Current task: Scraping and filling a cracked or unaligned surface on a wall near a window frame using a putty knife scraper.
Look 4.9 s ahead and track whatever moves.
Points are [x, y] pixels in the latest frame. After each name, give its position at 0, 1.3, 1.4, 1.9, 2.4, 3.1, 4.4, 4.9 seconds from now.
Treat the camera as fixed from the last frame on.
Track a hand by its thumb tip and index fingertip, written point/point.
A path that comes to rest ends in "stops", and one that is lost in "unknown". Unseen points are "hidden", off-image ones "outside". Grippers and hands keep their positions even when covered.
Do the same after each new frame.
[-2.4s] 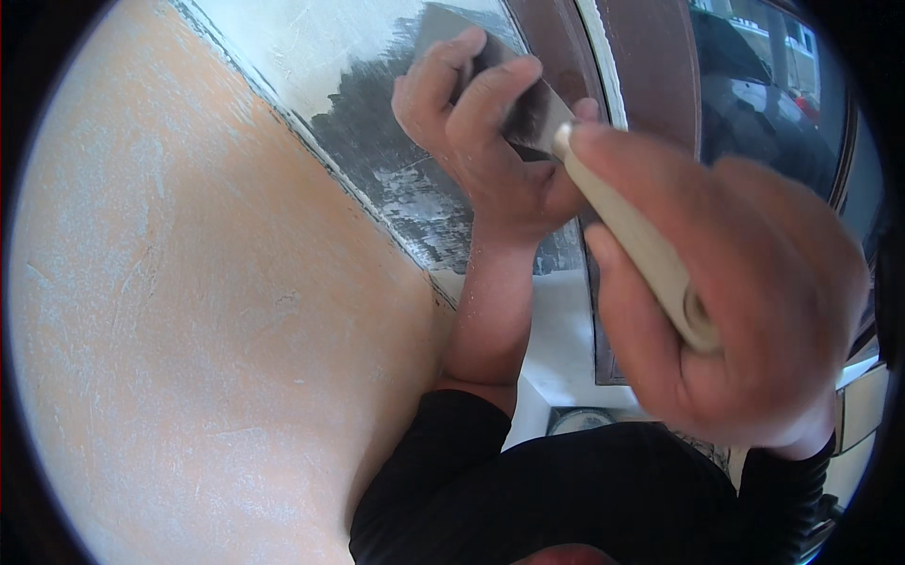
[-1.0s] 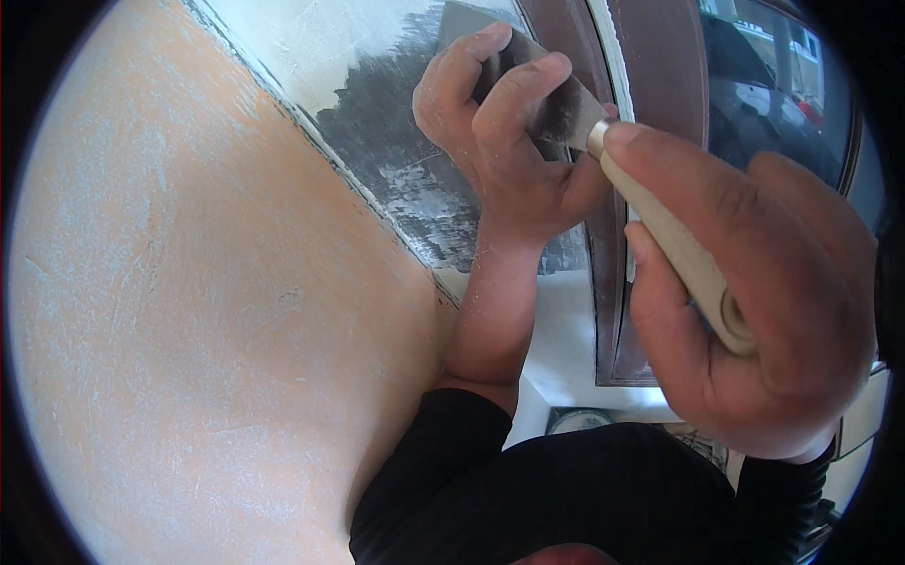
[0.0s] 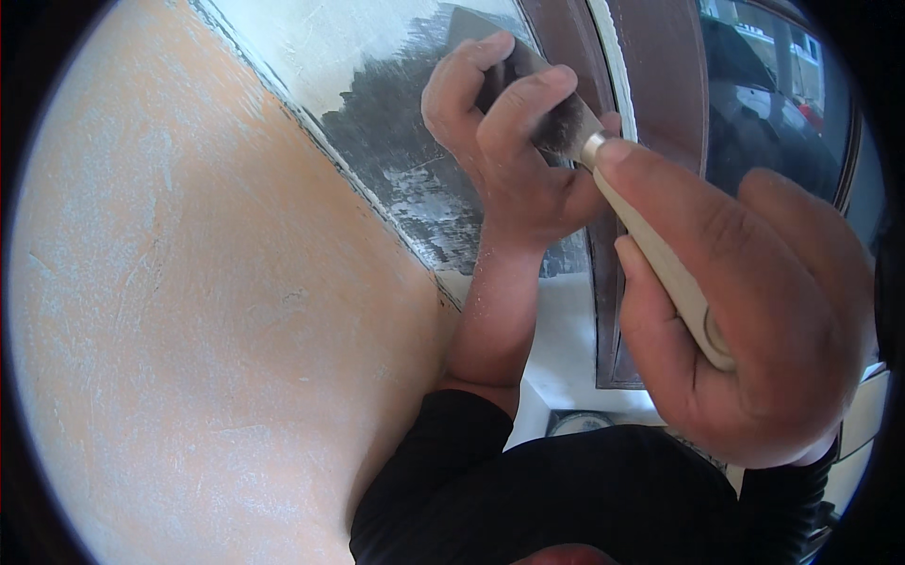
putty knife with wooden handle: [593, 148] [625, 167] [623, 166] [635, 166] [633, 177] [626, 167] [621, 160] [623, 153]
left hand: [619, 119]/[555, 66] [633, 134]/[598, 98] [631, 134]/[597, 100] [628, 131]/[606, 100] [629, 136]/[606, 102] [622, 134]/[595, 96] stops
right hand: [670, 233]/[610, 143] [696, 278]/[658, 177] [693, 277]/[661, 176] [705, 275]/[676, 174] [700, 276]/[669, 180] [690, 263]/[652, 170] [694, 263]/[657, 163] [690, 263]/[659, 165]

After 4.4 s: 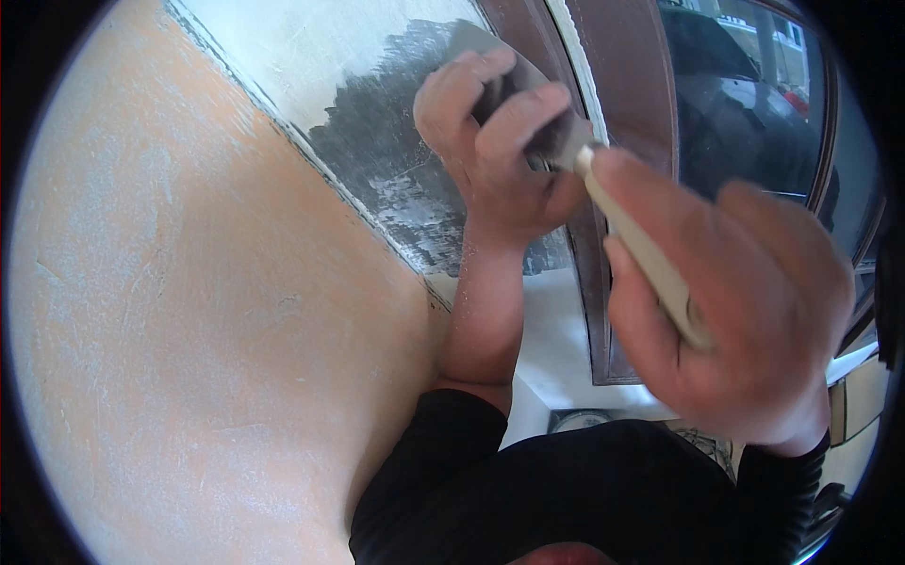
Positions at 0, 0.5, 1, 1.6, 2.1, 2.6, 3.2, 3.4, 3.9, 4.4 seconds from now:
putty knife with wooden handle: [587, 158] [588, 151] [603, 183] [607, 181] [610, 187] [607, 180] [612, 176] [593, 162] [595, 145] [589, 147]
left hand: [594, 133]/[559, 97] [597, 136]/[562, 100] [597, 139]/[572, 112] [596, 135]/[590, 110] [598, 137]/[588, 118] [591, 131]/[583, 111] [585, 124]/[581, 98] [589, 119]/[562, 81] [591, 121]/[555, 76] [586, 123]/[554, 76]
right hand: [663, 249]/[613, 156] [659, 250]/[615, 158] [676, 276]/[641, 190] [671, 269]/[645, 191] [666, 276]/[643, 195] [666, 270]/[644, 189] [675, 257]/[649, 176] [662, 241]/[618, 152] [668, 241]/[614, 150] [664, 242]/[609, 149]

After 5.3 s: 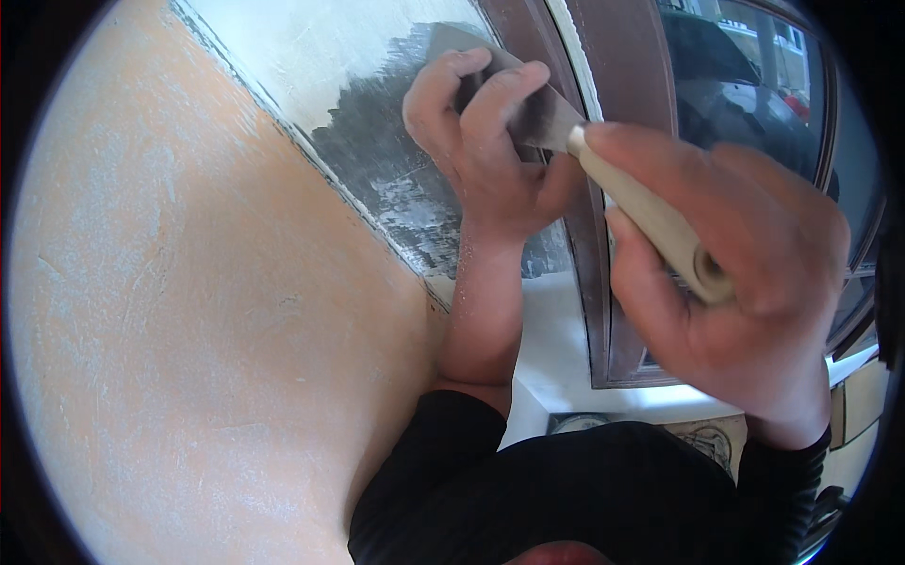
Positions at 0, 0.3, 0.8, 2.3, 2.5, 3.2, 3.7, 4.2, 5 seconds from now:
putty knife with wooden handle: [577, 138] [581, 142] [567, 140] [658, 420] [677, 451] [629, 530] [651, 442] [654, 402] [656, 391]
left hand: [579, 128]/[531, 72] [579, 132]/[534, 75] [572, 125]/[521, 69] [611, 440]/[606, 399] [641, 468]/[647, 433] [603, 500]/[595, 494] [573, 516]/[568, 503] [517, 453]/[502, 438] [583, 390]/[596, 360]
right hand: [654, 236]/[603, 149] [647, 220]/[597, 137] [634, 218]/[579, 139] [681, 427]/[662, 412] [698, 458]/[687, 437] [664, 524]/[640, 514] [679, 447]/[664, 428] [685, 405]/[670, 392] [678, 395]/[662, 384]

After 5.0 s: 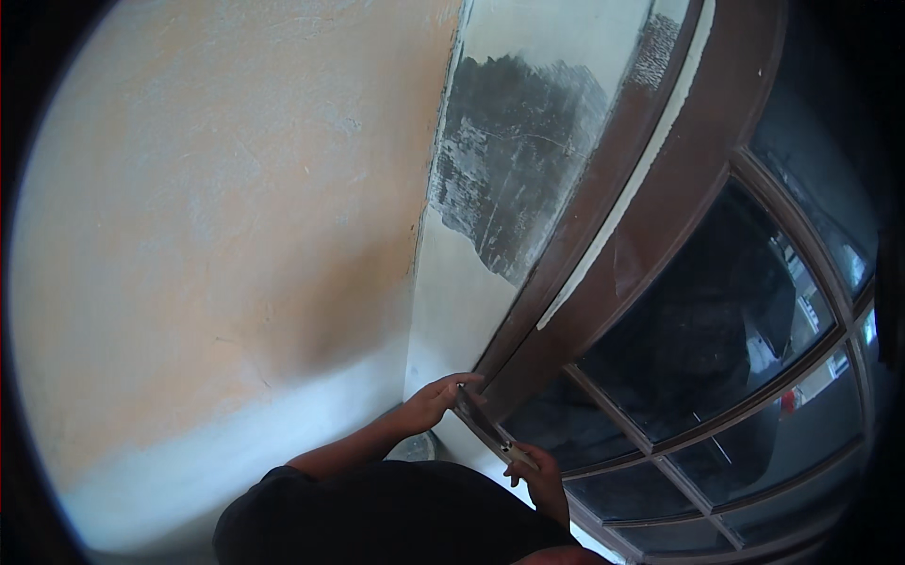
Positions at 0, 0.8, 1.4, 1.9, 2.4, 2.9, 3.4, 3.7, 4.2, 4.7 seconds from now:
putty knife with wooden handle: [501, 444] [447, 433] [428, 408] [484, 417] [503, 452] [512, 463] [504, 469] [500, 469] [497, 480] [482, 443]
left hand: [456, 385]/[482, 379] [417, 396]/[429, 355] [322, 353]/[396, 351] [369, 332]/[421, 337] [552, 299]/[560, 205] [572, 214]/[534, 99] [457, 268]/[451, 240] [461, 331]/[444, 290] [465, 368]/[474, 354] [418, 353]/[453, 359]
right hand: [512, 464]/[508, 446] [457, 456]/[461, 449] [439, 434]/[445, 410] [483, 439]/[494, 422] [501, 473]/[512, 458] [509, 485]/[522, 470] [500, 489]/[513, 473] [498, 488]/[511, 473] [493, 497]/[509, 484] [485, 463]/[497, 447]

